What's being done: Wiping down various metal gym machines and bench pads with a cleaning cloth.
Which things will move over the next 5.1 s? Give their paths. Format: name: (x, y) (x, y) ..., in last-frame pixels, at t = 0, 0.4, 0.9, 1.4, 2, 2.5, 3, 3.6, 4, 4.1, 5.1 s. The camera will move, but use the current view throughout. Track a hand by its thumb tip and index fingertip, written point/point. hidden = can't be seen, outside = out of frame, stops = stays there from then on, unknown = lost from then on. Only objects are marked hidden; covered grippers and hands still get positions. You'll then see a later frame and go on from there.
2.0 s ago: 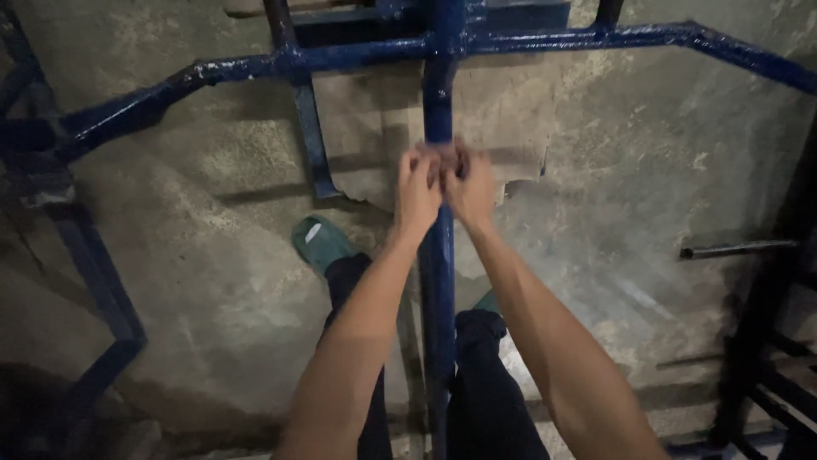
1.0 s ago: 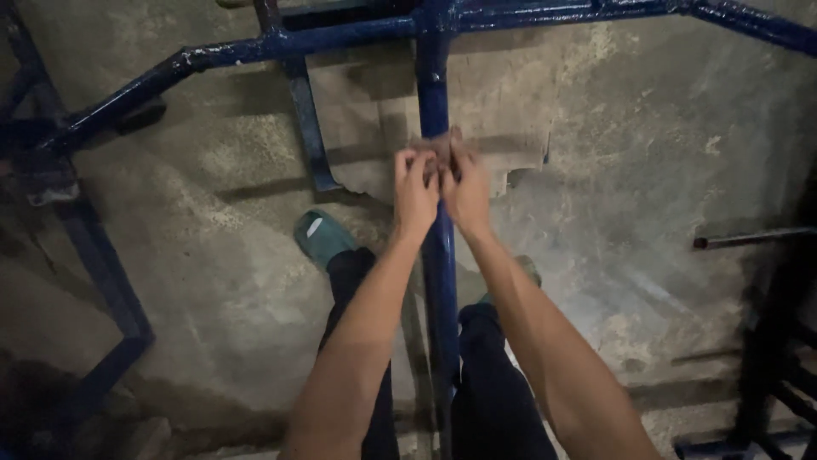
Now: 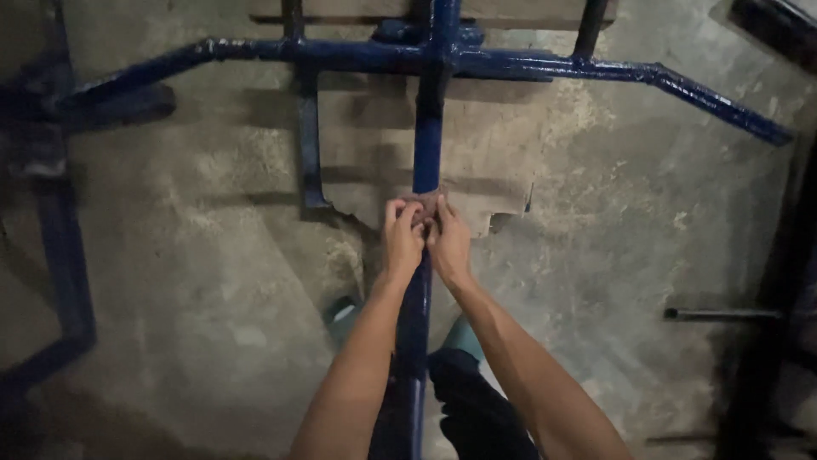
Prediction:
small brownish-pink cleaning cloth: (424, 206) (422, 224) (433, 212) (439, 231) (433, 282) (434, 289) (436, 339) (431, 372) (431, 384) (432, 396) (433, 398)
left hand: (417, 225)/(419, 208) (417, 245)/(416, 228) (430, 231)/(428, 216) (435, 257)/(434, 234) (430, 308)/(431, 284) (431, 317)/(432, 287) (429, 377)/(427, 338) (429, 414)/(427, 375) (432, 423)/(424, 382) (436, 438)/(427, 401) (427, 434)/(425, 391)
right hand: (432, 220)/(440, 194) (427, 243)/(439, 217) (441, 233)/(452, 206) (446, 255)/(458, 225) (439, 304)/(456, 273) (439, 311)/(453, 282) (442, 365)/(443, 339) (435, 392)/(445, 366) (438, 411)/(443, 386) (438, 416)/(446, 392) (436, 418)/(440, 394)

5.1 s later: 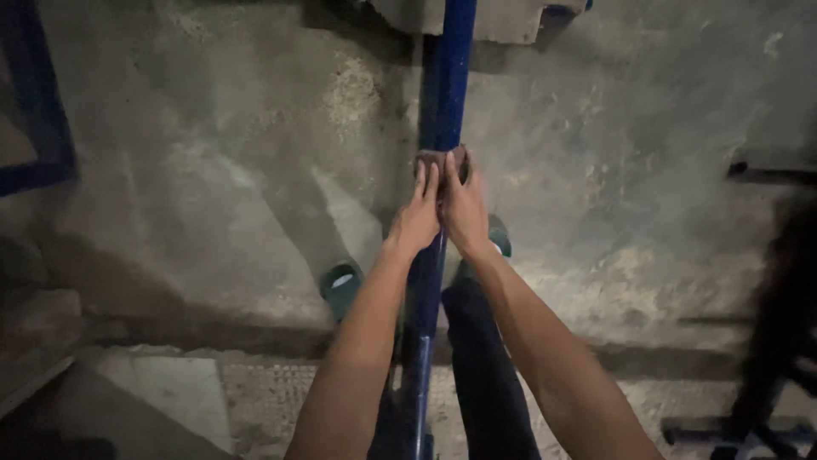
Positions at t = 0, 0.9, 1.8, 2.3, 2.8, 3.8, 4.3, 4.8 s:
small brownish-pink cleaning cloth: (440, 164) (442, 184) (435, 232) (434, 227) (432, 222) (433, 211) (344, 333) outside
left hand: (432, 214)/(432, 163) (436, 246)/(440, 196) (441, 296)/(437, 249) (436, 294)/(433, 242) (430, 287)/(432, 237) (430, 254)/(436, 215) (373, 375)/(356, 344) outside
right hand: (444, 179)/(450, 148) (448, 232)/(450, 188) (439, 275)/(449, 236) (438, 271)/(445, 233) (439, 272)/(445, 228) (445, 249)/(450, 206) (373, 403)/(344, 359) outside

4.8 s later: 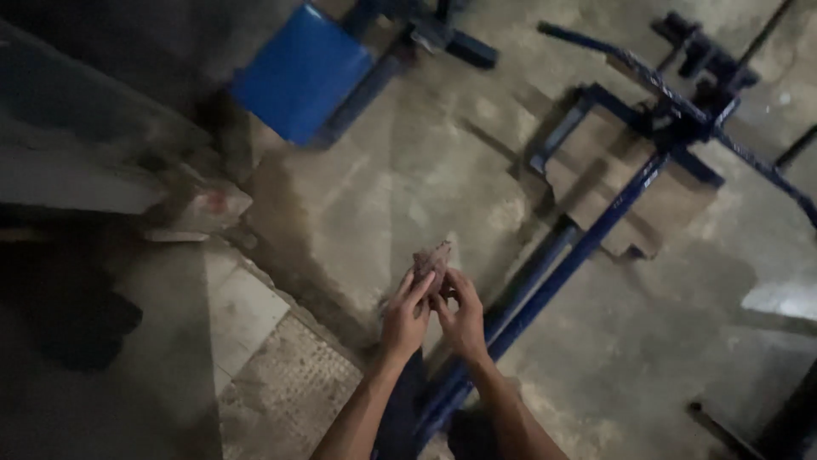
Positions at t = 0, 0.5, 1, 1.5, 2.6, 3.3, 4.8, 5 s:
small brownish-pink cleaning cloth: (431, 263) (325, 197) (277, 116) (271, 75) (233, 64) (237, 70) (317, 40) (319, 33)
left hand: (429, 298)/(432, 271) (338, 241)/(327, 207) (291, 156)/(280, 127) (303, 107)/(278, 84) (275, 110)/(245, 78) (281, 113)/(253, 86) (315, 91)/(318, 50) (318, 83)/(320, 41)
right hand: (433, 292)/(441, 267) (340, 226)/(337, 203) (299, 141)/(288, 119) (286, 92)/(266, 67) (248, 89)/(224, 58) (244, 87)/(227, 58) (312, 74)/(322, 43) (320, 65)/(326, 34)

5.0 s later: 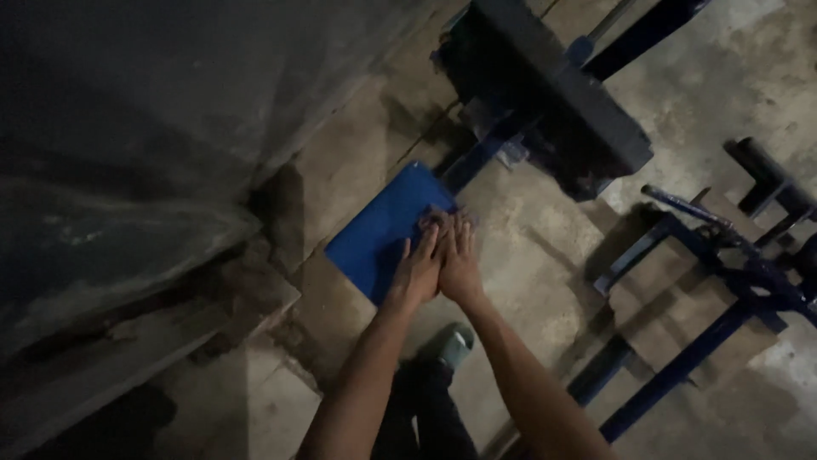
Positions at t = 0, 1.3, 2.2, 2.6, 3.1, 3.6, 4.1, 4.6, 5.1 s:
small brownish-pink cleaning cloth: (442, 225) (424, 224) (363, 236) (389, 264) (414, 179) (418, 220) (392, 232) (523, 125) (629, 69)
left hand: (438, 281)/(445, 238) (380, 267)/(413, 226) (340, 293)/(350, 250) (364, 314)/(380, 275) (393, 232)/(400, 181) (382, 269)/(406, 228) (365, 251)/(379, 236) (467, 170)/(493, 144) (553, 116)/(602, 84)
right hand: (438, 256)/(450, 227) (394, 251)/(422, 224) (331, 282)/(359, 245) (360, 298)/(388, 269) (388, 209)/(409, 177) (398, 242)/(413, 215) (374, 260)/(388, 228) (505, 157)/(528, 130) (582, 106)/(641, 65)

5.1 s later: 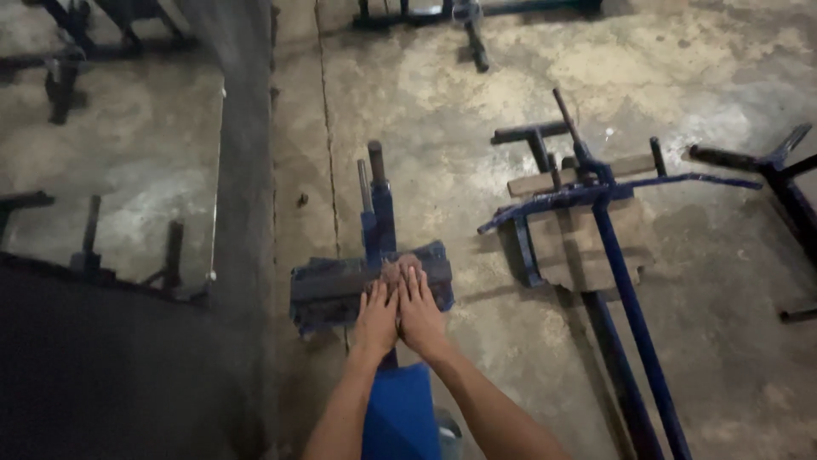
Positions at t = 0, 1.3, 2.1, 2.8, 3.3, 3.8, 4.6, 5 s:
small brownish-pink cleaning cloth: (400, 271) (405, 259) (400, 267) (412, 267) (412, 259) (399, 255) (391, 265) (379, 267)
left hand: (395, 314)/(397, 281) (381, 319)/(395, 276) (368, 314)/(388, 279) (383, 291)/(403, 275) (387, 292)/(404, 269) (383, 288)/(393, 254) (378, 311)/(388, 278) (356, 326)/(373, 282)
right hand: (400, 310)/(401, 274) (391, 292)/(396, 270) (377, 294)/(393, 271) (381, 280)/(403, 265) (388, 279)/(406, 260) (385, 287)/(399, 255) (373, 310)/(387, 270) (360, 312)/(380, 275)

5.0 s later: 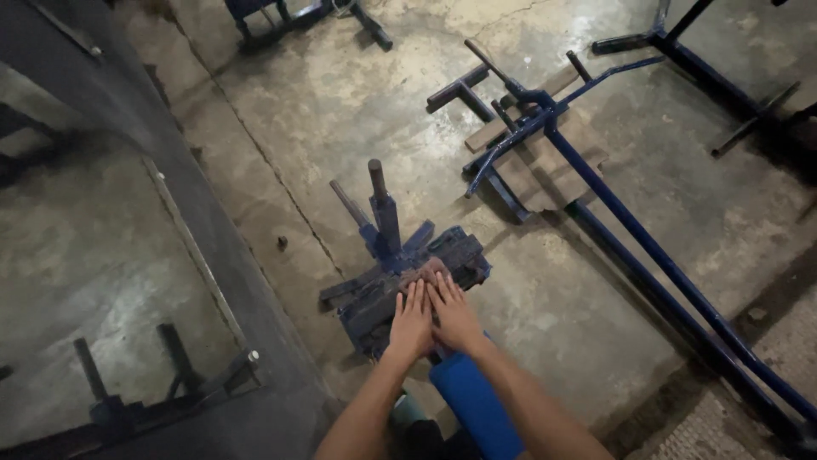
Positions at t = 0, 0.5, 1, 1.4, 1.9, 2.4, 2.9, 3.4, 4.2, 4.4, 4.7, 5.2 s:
small brownish-pink cleaning cloth: (424, 273) (424, 268) (412, 274) (398, 284) (388, 292) (368, 303) (363, 312) (368, 309) (359, 315) (361, 322) (391, 323) (394, 324)
left hand: (430, 333)/(425, 288) (421, 313)/(420, 279) (408, 316)/(406, 282) (399, 342)/(396, 300) (390, 341)/(388, 305) (380, 349)/(368, 315) (376, 358)/(361, 319) (374, 356)/(363, 318) (365, 360)/(353, 324) (366, 349)/(361, 334) (388, 354)/(393, 330) (373, 353)/(371, 316)
right hand: (428, 320)/(429, 280) (437, 310)/(424, 272) (415, 310)/(412, 278) (411, 328)/(400, 288) (402, 339)/(388, 300) (375, 351)/(366, 312) (365, 355)/(355, 317) (370, 348)/(364, 314) (357, 353)/(351, 319) (368, 355)/(365, 331) (395, 330)/(406, 318) (404, 327)/(413, 311)

